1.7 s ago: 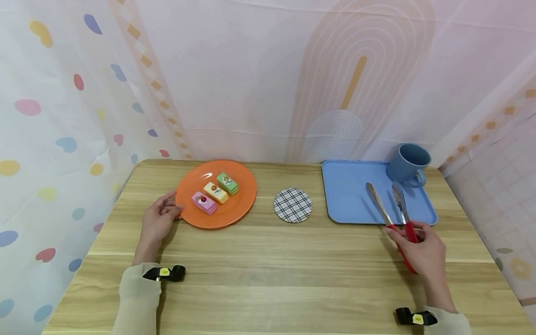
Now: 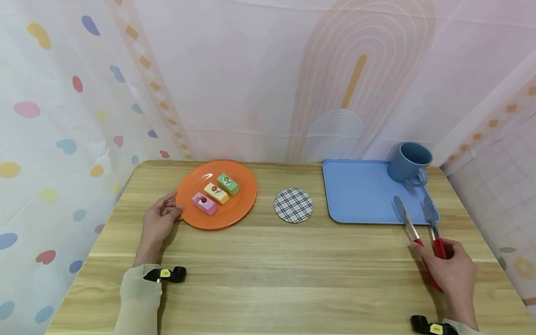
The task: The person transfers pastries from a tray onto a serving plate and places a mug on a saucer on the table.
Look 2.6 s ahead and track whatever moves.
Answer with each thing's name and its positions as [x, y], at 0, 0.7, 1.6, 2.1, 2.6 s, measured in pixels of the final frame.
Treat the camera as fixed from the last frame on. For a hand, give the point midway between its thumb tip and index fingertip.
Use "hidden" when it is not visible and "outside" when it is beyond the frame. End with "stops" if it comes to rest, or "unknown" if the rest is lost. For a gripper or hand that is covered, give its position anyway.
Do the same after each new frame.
left hand: [169, 198] [169, 199] [167, 193] [186, 183] [214, 187]
right hand: [415, 239] [416, 239] [422, 223] [421, 213] [425, 199]

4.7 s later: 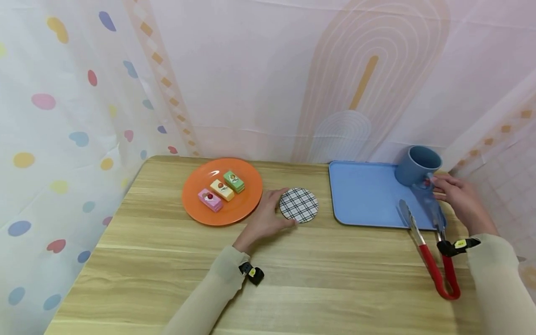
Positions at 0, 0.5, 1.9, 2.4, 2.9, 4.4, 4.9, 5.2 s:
blue mug: [418, 167] [419, 166] [417, 166] [417, 167] [414, 167] [400, 164] [390, 165] [383, 166]
right hand: [413, 178] [408, 178] [413, 179] [414, 180] [413, 180] [399, 181] [391, 184] [384, 184]

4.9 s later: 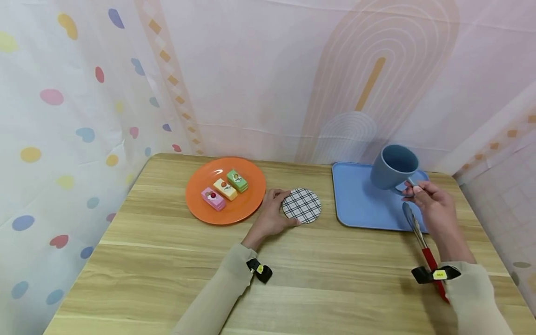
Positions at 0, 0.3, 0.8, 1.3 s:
blue mug: [394, 167] [388, 168] [377, 173] [368, 175]
right hand: [395, 186] [388, 186] [378, 190] [370, 192]

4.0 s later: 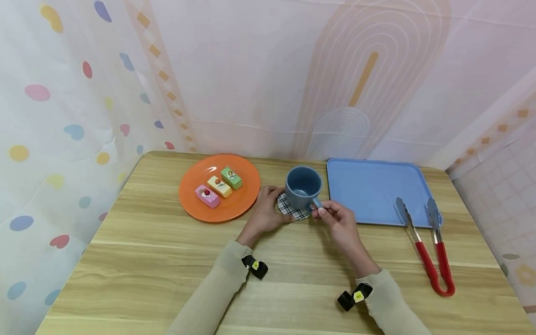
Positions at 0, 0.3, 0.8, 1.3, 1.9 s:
left hand: [278, 203] [278, 202] [278, 203] [275, 200] [264, 194]
right hand: [304, 207] [302, 208] [302, 207] [309, 205] [325, 202]

